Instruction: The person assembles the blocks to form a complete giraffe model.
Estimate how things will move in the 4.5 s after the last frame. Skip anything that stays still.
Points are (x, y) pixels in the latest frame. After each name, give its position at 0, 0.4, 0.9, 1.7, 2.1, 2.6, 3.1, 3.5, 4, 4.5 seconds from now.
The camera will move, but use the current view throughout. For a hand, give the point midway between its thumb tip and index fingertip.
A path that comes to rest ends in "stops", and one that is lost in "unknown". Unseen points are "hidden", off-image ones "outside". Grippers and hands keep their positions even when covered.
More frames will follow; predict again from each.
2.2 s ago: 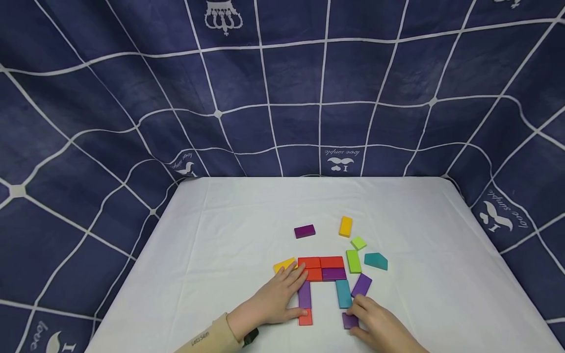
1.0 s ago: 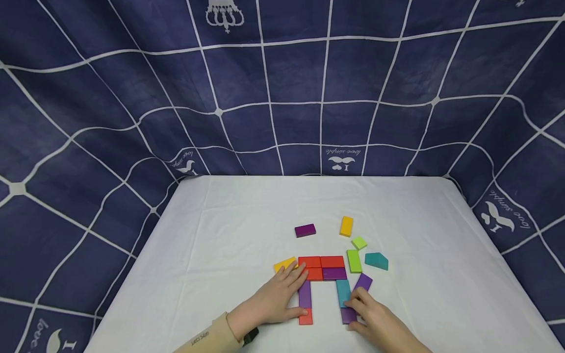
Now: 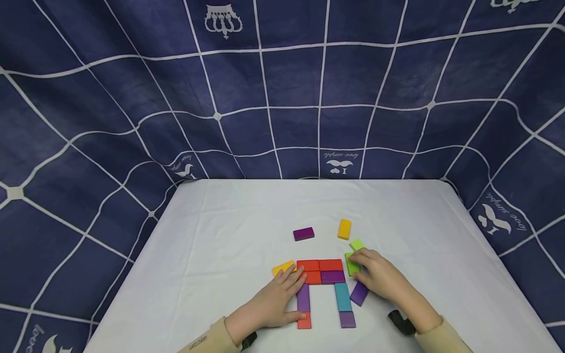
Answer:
right hand: (350, 272) (351, 267) (350, 271) (349, 275) (350, 275) (350, 275) (349, 271) (348, 271) (355, 253) (349, 235)

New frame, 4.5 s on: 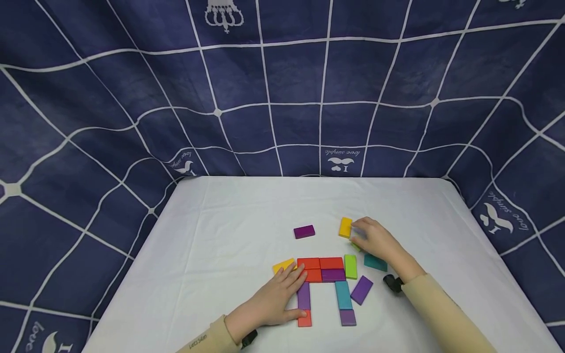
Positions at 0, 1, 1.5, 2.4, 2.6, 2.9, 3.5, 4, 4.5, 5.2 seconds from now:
yellow rectangular block: (345, 227) (348, 237) (351, 242) stops
violet rectangular block: (361, 289) (361, 289) (361, 289) (361, 289) (361, 289) (361, 289) (361, 289) (361, 289) (362, 292) (361, 239)
right hand: (350, 234) (347, 239) (350, 244) (348, 257) (348, 260) (347, 260) (347, 260) (353, 268) (355, 296) (357, 241)

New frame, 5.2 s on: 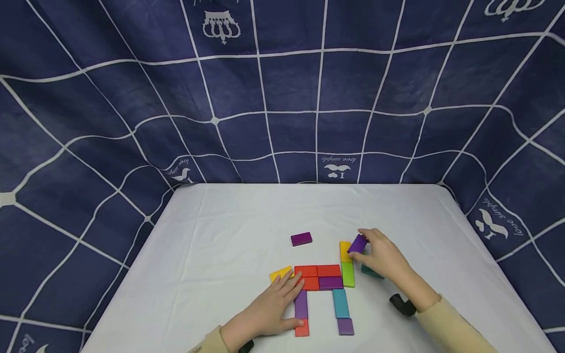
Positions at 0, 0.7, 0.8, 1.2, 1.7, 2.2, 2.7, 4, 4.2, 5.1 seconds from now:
violet rectangular block: (358, 245) (347, 229) (347, 229) (344, 231) stops
dark magenta rectangular block: (301, 239) (301, 239) (301, 239) (301, 239) (301, 239) (301, 239) (301, 239) (300, 238) (300, 239) (348, 205)
right hand: (354, 247) (343, 230) (344, 230) (344, 230) (342, 229) (343, 231) (343, 232) (301, 242) (300, 243) (351, 215)

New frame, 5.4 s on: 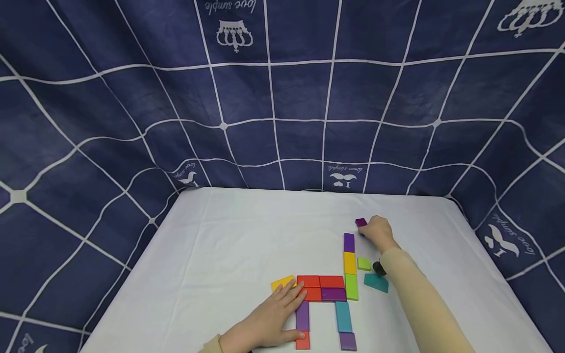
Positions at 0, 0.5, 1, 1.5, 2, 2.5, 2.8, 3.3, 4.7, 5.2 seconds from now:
dark magenta rectangular block: (361, 223) (356, 224) (351, 224) stops
small lime green square block: (364, 264) (364, 264) (364, 264) (364, 264) (364, 264) (364, 264) (364, 264) (364, 264) (364, 261) (363, 231)
right hand: (366, 231) (358, 224) (354, 225) (351, 225) (350, 225) (349, 224) (349, 224) (350, 223) (363, 267) (365, 235)

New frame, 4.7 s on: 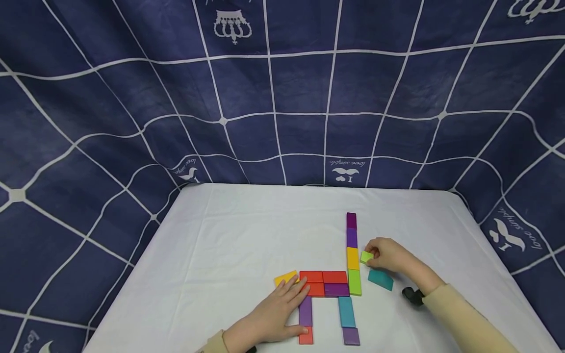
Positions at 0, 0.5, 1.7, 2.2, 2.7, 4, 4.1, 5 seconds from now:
small lime green square block: (366, 257) (366, 227) (353, 206) stops
teal pentagon block: (380, 278) (380, 278) (380, 278) (380, 278) (380, 278) (380, 278) (380, 278) (379, 267)
right hand: (366, 263) (368, 231) (356, 207) (352, 209) (343, 213) (356, 221) (360, 230) (379, 271)

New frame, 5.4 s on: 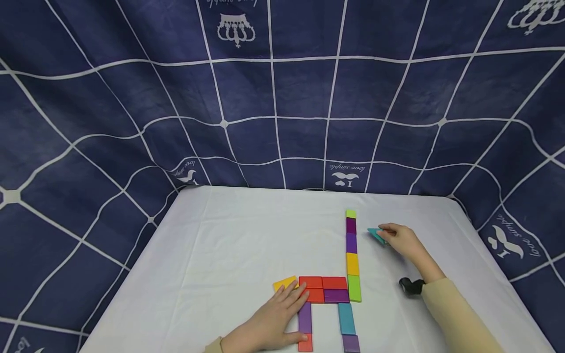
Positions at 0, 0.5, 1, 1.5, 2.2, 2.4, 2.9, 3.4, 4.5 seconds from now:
teal pentagon block: (377, 235) (371, 226) (370, 224) (365, 218) stops
right hand: (378, 232) (374, 220) (374, 221) (370, 214) (368, 212) (368, 212) (368, 212) (371, 211) (339, 319)

